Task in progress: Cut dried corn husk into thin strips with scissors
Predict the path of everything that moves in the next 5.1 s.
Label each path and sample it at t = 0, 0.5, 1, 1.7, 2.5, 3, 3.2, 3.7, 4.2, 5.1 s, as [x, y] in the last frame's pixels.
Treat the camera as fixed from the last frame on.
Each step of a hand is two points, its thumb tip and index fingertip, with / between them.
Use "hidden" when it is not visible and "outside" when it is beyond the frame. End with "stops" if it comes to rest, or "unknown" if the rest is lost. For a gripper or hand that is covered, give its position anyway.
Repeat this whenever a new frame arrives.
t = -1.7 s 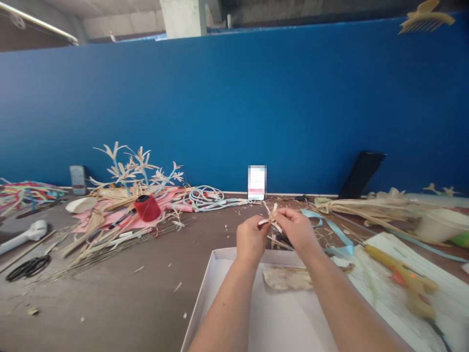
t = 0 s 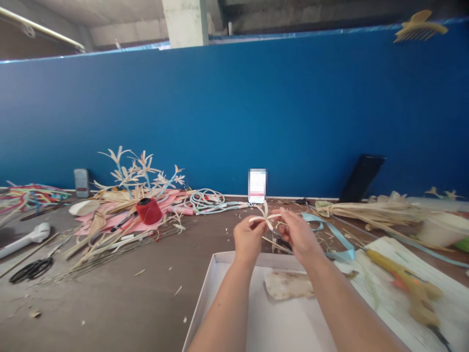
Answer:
left hand: [266, 222]/[267, 223] [266, 220]/[266, 221] [266, 225]/[268, 223] [264, 225]/[262, 215] [251, 210]/[254, 211] [261, 218]/[262, 219] [260, 217]/[260, 220] [262, 218]/[260, 221] [262, 220]/[259, 221] [262, 217]/[259, 215]
right hand: [279, 211]/[273, 213] [267, 221]/[264, 218] [267, 222]/[265, 215] [268, 222]/[265, 222] [272, 224]/[268, 222] [268, 226]/[264, 226] stops

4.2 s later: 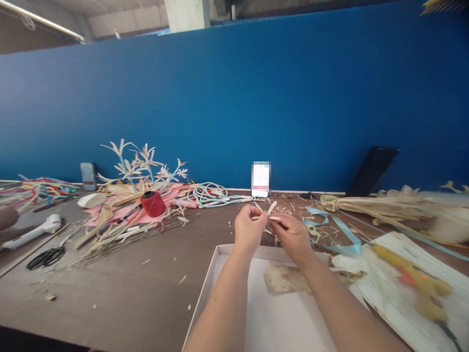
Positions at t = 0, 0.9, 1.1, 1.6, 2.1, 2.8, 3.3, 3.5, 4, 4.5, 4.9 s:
corn husk flower with curled petals: [267, 214] [268, 214] [268, 215] [268, 214] [269, 214] [268, 214] [272, 212] [272, 212] [297, 197] [283, 203] [283, 206]
left hand: [265, 213]/[262, 215] [266, 211]/[262, 208] [258, 205]/[261, 207] [267, 213]/[266, 215] [268, 213]/[267, 215] [265, 213]/[263, 216] [267, 213]/[266, 218] [267, 213]/[266, 218] [262, 207]/[261, 209] [279, 219]/[277, 220] [283, 224]/[275, 218]
right hand: [271, 221]/[267, 219] [271, 221]/[266, 219] [271, 220]/[268, 219] [271, 220]/[267, 218] [272, 220]/[268, 218] [271, 220]/[268, 219] [274, 217]/[272, 216] [274, 216]/[272, 215] [293, 203]/[289, 204] [284, 207]/[278, 203] [282, 208]/[278, 206]

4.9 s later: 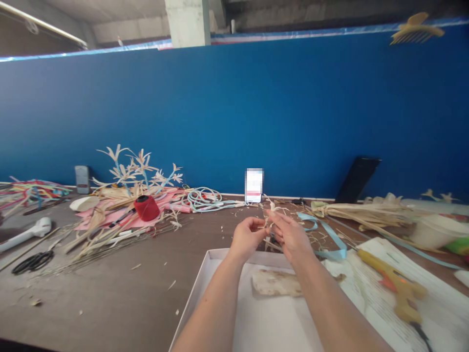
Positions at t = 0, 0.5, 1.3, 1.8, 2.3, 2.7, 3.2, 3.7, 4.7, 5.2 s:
corn husk flower with curled petals: [272, 211] [262, 215] [266, 216] [266, 213] [263, 211] [264, 210] [264, 211] [266, 211] [272, 208] [259, 210]
left hand: [271, 229]/[265, 223] [268, 226]/[266, 229] [268, 230]/[269, 236] [267, 228]/[270, 233] [262, 224]/[264, 224] [261, 224]/[264, 226] [260, 223]/[263, 226] [262, 225]/[263, 226] [247, 218]/[248, 207] [260, 219]/[257, 216]
right hand: [271, 213]/[267, 211] [263, 220]/[262, 219] [266, 218]/[265, 220] [266, 217]/[265, 218] [264, 217]/[263, 215] [262, 217]/[270, 207] [261, 220]/[261, 221] [263, 219]/[261, 220] [270, 216]/[270, 218] [261, 222]/[260, 221]

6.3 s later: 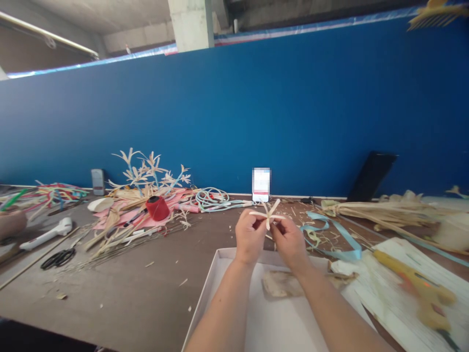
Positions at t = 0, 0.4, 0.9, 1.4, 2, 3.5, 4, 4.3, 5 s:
corn husk flower with curled petals: [268, 215] [272, 218] [271, 218] [269, 217] [273, 209] [241, 203] [224, 200] [223, 199] [227, 198]
dark-handled scissors: hidden hidden hidden hidden hidden [286, 238] [286, 238] [286, 236] [278, 221]
long folded corn husk strip: [269, 236] [269, 236] [269, 236] [269, 236] [269, 236] [269, 236] [269, 236] [269, 236] [283, 209]
left hand: [269, 219]/[269, 220] [272, 220]/[272, 219] [270, 220]/[271, 222] [271, 220]/[272, 220] [271, 219]/[268, 215] [245, 209]/[244, 213] [230, 207]/[228, 210] [228, 208]/[227, 210] [234, 205]/[234, 207]
right hand: [271, 223]/[267, 219] [273, 223]/[268, 219] [271, 223]/[266, 218] [270, 223]/[267, 219] [269, 221]/[268, 220] [283, 221]/[282, 222] [318, 206]/[319, 209] [289, 231]/[290, 227] [279, 223]/[275, 213]

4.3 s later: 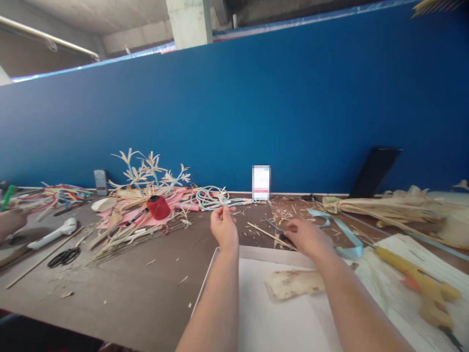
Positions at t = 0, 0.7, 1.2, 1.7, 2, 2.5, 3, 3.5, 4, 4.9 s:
corn husk flower with curled petals: [221, 198] [225, 197] [226, 200] [222, 200] [218, 201] [233, 203] [230, 202] [229, 201] [228, 202] [222, 189]
dark-handled scissors: [284, 234] [275, 218] [274, 227] [265, 237] [264, 239] [266, 232] [266, 230] [266, 232] [271, 227] [274, 227]
long folded corn husk strip: [268, 234] [281, 206] [283, 225] [274, 237] [271, 238] [273, 230] [274, 230] [272, 233] [275, 230] [275, 229]
left hand: [226, 206]/[225, 209] [232, 203]/[232, 205] [236, 204]/[234, 209] [228, 205]/[229, 209] [221, 206]/[224, 210] [236, 206]/[238, 211] [233, 206]/[235, 211] [237, 205]/[237, 211] [237, 206]/[237, 210] [229, 193]/[229, 195]
right hand: [287, 228]/[288, 224] [277, 221]/[273, 211] [267, 225]/[266, 218] [261, 238]/[256, 233] [259, 246]/[254, 233] [258, 232]/[257, 226] [260, 234]/[259, 225] [257, 235]/[259, 229] [270, 231]/[276, 226] [271, 229]/[277, 233]

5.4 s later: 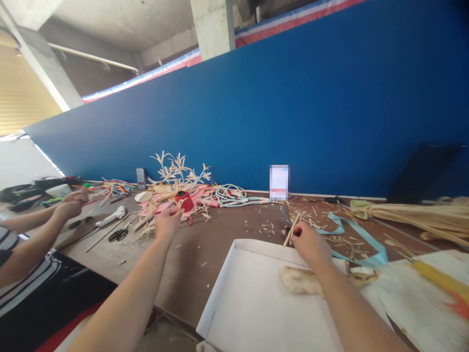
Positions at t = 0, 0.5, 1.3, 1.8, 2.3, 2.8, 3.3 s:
corn husk flower with curled petals: [178, 203] [171, 215] [185, 213] [204, 207] [200, 199] [234, 185] [263, 198]
dark-handled scissors: [288, 226] [290, 227] [289, 225] [289, 225] [288, 225] [296, 219] [298, 218]
long folded corn husk strip: [292, 230] [292, 230] [292, 230] [292, 230] [291, 230] [299, 223] [305, 224]
small corn husk flower: [205, 213] [205, 213] [205, 213] [207, 211] [205, 208] [224, 187] [258, 195]
left hand: [183, 210]/[181, 213] [178, 218]/[176, 223] [186, 215]/[184, 217] [211, 213]/[205, 215] [205, 203]/[205, 205] [241, 191]/[240, 190] [268, 200]/[265, 201]
right hand: [287, 230]/[295, 236] [287, 230]/[295, 236] [287, 231]/[295, 236] [287, 229]/[294, 236] [287, 230]/[295, 237] [291, 219]/[299, 218] [291, 217]/[292, 209]

